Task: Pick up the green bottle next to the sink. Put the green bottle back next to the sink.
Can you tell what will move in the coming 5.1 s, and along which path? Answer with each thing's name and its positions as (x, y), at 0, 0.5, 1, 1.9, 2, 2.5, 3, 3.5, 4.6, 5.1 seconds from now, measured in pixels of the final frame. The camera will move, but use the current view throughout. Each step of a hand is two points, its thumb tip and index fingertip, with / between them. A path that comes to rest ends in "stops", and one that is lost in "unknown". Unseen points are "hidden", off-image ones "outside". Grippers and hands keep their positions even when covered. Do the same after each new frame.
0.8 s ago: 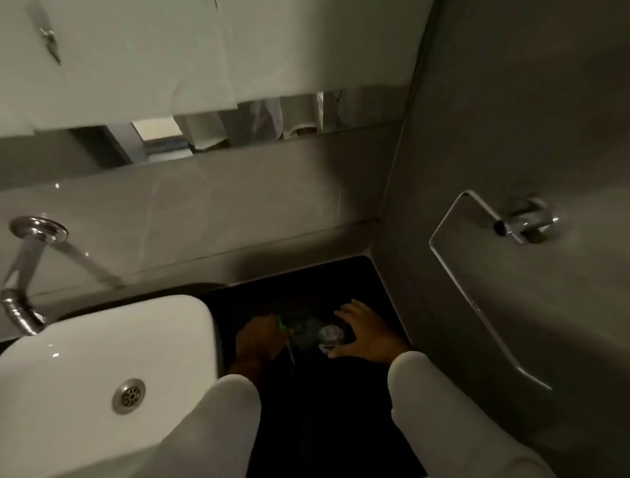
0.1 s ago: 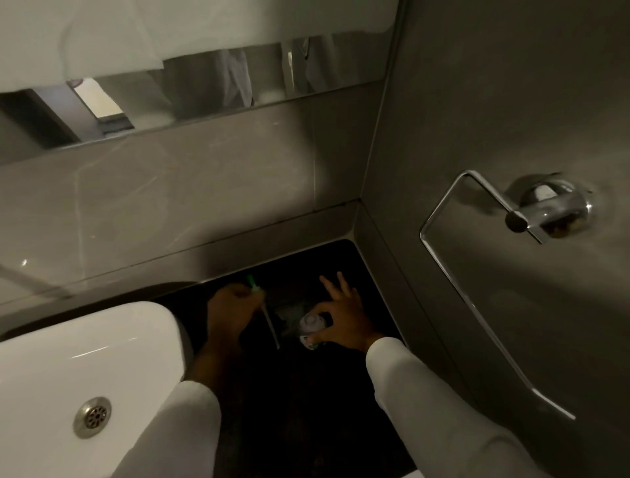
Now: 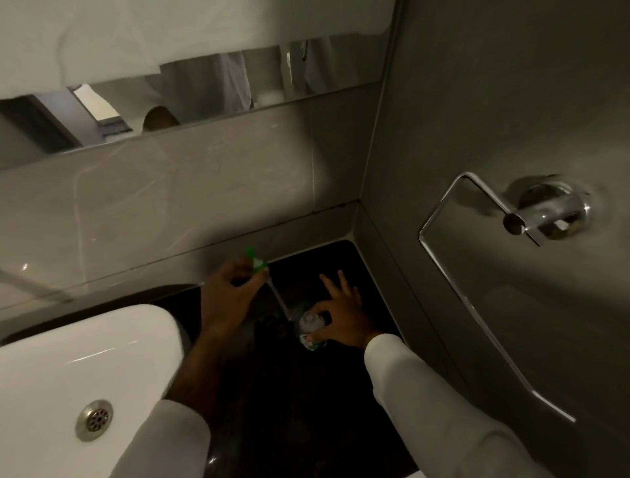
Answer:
green pump head with dip tube: (259, 264) (290, 276) (308, 300) (308, 307) stops
left hand: (266, 272)/(257, 268) (297, 286)/(290, 275) (310, 311)/(307, 298) (309, 318)/(303, 294) (310, 320)/(307, 293) (322, 317)/(301, 287) (318, 315)/(304, 295) (318, 319)/(307, 292) (312, 319)/(300, 289) (308, 303)/(305, 299)
right hand: (308, 335)/(313, 321) (306, 334)/(310, 317) (306, 331)/(312, 316) (307, 333)/(313, 316) (307, 332)/(313, 316) (309, 332)/(313, 311) (309, 334)/(319, 295) (312, 333)/(315, 311) (308, 331)/(312, 309) (306, 334)/(308, 317)

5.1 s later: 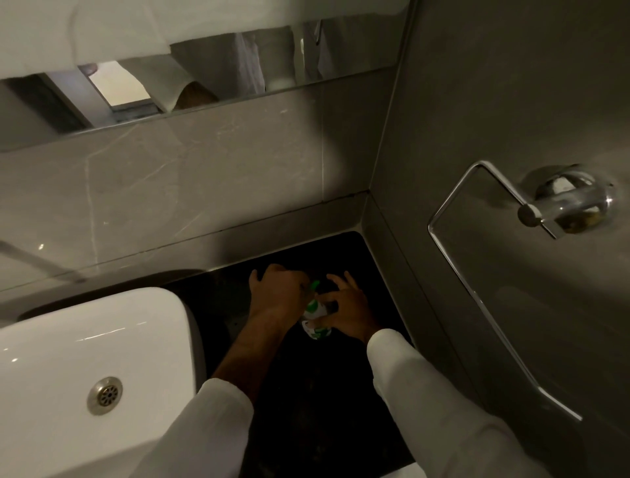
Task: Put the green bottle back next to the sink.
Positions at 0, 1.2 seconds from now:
green pump head with dip tube: (313, 297) (316, 326)
left hand: (313, 292)/(310, 288) (308, 329)/(328, 314)
right hand: (310, 323)/(313, 306) (315, 345)/(320, 312)

